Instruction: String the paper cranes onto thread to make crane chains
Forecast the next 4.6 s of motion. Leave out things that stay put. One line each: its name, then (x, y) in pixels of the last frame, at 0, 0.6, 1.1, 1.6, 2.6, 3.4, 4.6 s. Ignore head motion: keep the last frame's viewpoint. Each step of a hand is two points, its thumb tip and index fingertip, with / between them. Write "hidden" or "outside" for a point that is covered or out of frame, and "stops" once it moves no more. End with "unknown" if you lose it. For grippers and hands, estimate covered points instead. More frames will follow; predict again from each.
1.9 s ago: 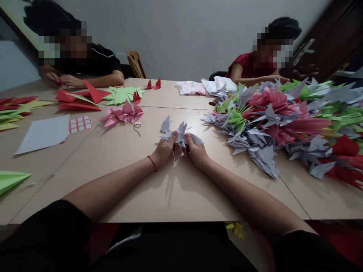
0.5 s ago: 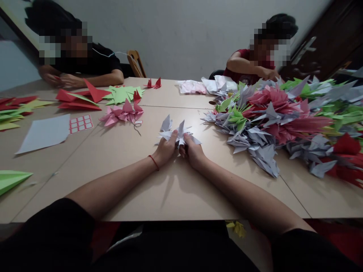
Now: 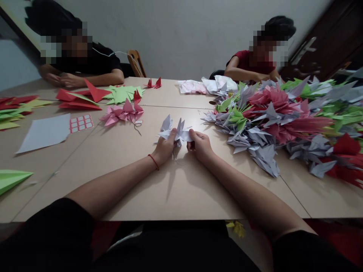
left hand: (177, 128)/(174, 141) (176, 127)/(175, 141) (179, 129)/(177, 142) (174, 126)/(174, 141) (183, 135)/(180, 152) (179, 134)/(176, 147) (179, 136)/(176, 146)
right hand: (188, 128)/(190, 142) (188, 130)/(186, 144) (189, 131)/(190, 140) (199, 124)/(202, 137) (185, 134)/(186, 148) (183, 139)/(186, 148) (184, 135)/(184, 143)

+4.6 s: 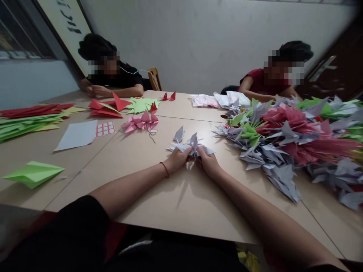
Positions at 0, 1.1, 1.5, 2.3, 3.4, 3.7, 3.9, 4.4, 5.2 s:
string of pale lavender paper cranes: (192, 145) (193, 145) (195, 145) (199, 141) (195, 146) stops
left hand: (192, 147)/(189, 156) (191, 143)/(189, 154) (194, 144)/(192, 154) (183, 133)/(187, 147) (195, 148)/(189, 159) (191, 143)/(188, 152) (192, 142)/(188, 151) (193, 146)/(193, 150) (201, 160)/(193, 156)
right hand: (197, 146)/(196, 154) (199, 144)/(199, 155) (203, 142)/(203, 154) (220, 134)/(214, 151) (198, 145)/(201, 157) (195, 148)/(198, 158) (196, 144)/(197, 158) (200, 151)/(199, 141) (194, 153)/(200, 151)

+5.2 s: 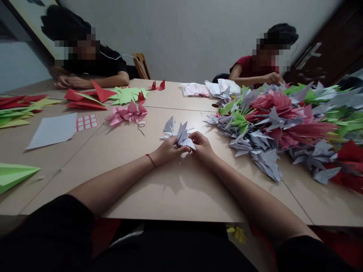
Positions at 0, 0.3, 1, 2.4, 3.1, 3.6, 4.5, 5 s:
left hand: (191, 150)/(183, 146) (184, 137)/(187, 142) (182, 137)/(179, 144) (185, 137)/(182, 144) (187, 140)/(182, 143) (188, 139)/(182, 143) (180, 128)/(179, 135) (188, 139)/(182, 145)
right hand: (183, 143)/(190, 141) (183, 141)/(187, 135) (184, 140)/(191, 145) (184, 140)/(189, 146) (185, 137)/(190, 146) (185, 138)/(189, 146) (181, 144)/(186, 148) (185, 134)/(189, 143)

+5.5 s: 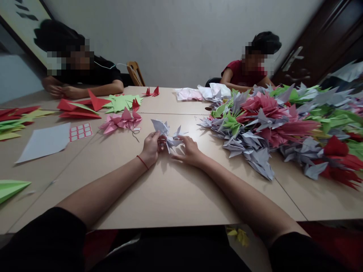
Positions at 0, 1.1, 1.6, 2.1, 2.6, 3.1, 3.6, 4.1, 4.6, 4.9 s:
string of pale lavender paper cranes: (170, 138) (177, 141) (179, 138) (178, 130) (178, 133) (179, 134) (180, 134) (178, 136) (169, 148) (166, 148)
left hand: (162, 130)/(161, 135) (171, 132)/(168, 138) (171, 132)/(167, 139) (170, 118)/(167, 123) (170, 117)/(168, 126) (174, 121)/(173, 125) (177, 125)/(172, 131) (168, 127)/(168, 127) (164, 140)/(161, 142) (161, 139)/(155, 140)
right hand: (173, 158)/(176, 140) (187, 135)/(189, 137) (195, 129)/(197, 129) (196, 127)/(197, 124) (197, 128)/(197, 126) (196, 129)/(197, 127) (196, 131)/(196, 128) (193, 130)/(194, 129) (178, 148)/(180, 144) (186, 141)/(184, 140)

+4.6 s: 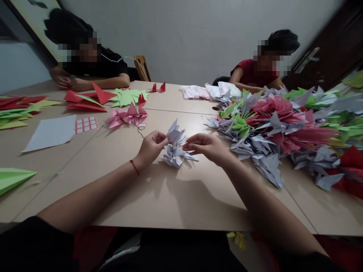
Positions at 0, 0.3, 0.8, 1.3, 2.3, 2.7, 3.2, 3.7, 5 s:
string of pale lavender paper cranes: (176, 147) (172, 146) (166, 142) (178, 148) (171, 146) (168, 151) (168, 154) (176, 145) (177, 150)
left hand: (171, 139)/(167, 140) (168, 138)/(161, 137) (150, 132)/(149, 130) (155, 136)/(153, 127) (180, 132)/(176, 139) (172, 130)/(167, 135) (164, 128)/(162, 135) (166, 142)/(170, 131) (180, 132)/(184, 146)
right hand: (186, 148)/(187, 144) (193, 141)/(192, 140) (182, 138)/(177, 129) (196, 136)/(199, 134) (180, 158)/(177, 151) (180, 154)/(179, 157) (173, 160)/(166, 151) (187, 147)/(185, 154) (180, 149)/(185, 152)

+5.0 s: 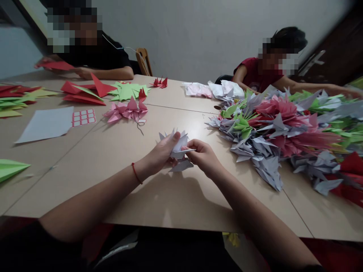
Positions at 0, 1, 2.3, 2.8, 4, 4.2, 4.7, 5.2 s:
string of pale lavender paper cranes: (178, 148) (180, 150) (178, 152) (176, 148) (170, 138) (170, 137) (172, 136) (179, 143)
left hand: (182, 130)/(185, 145) (187, 142)/(191, 149) (183, 130)/(189, 142) (187, 138)/(183, 144) (177, 139)/(167, 134) (175, 137)/(165, 133) (177, 137)/(167, 134) (182, 143)/(168, 140)
right hand: (181, 147)/(185, 151) (184, 157)/(186, 143) (181, 149)/(185, 151) (184, 151)/(185, 138) (195, 150)/(192, 151) (199, 143)/(197, 147) (184, 151)/(183, 142) (186, 147)/(187, 145)

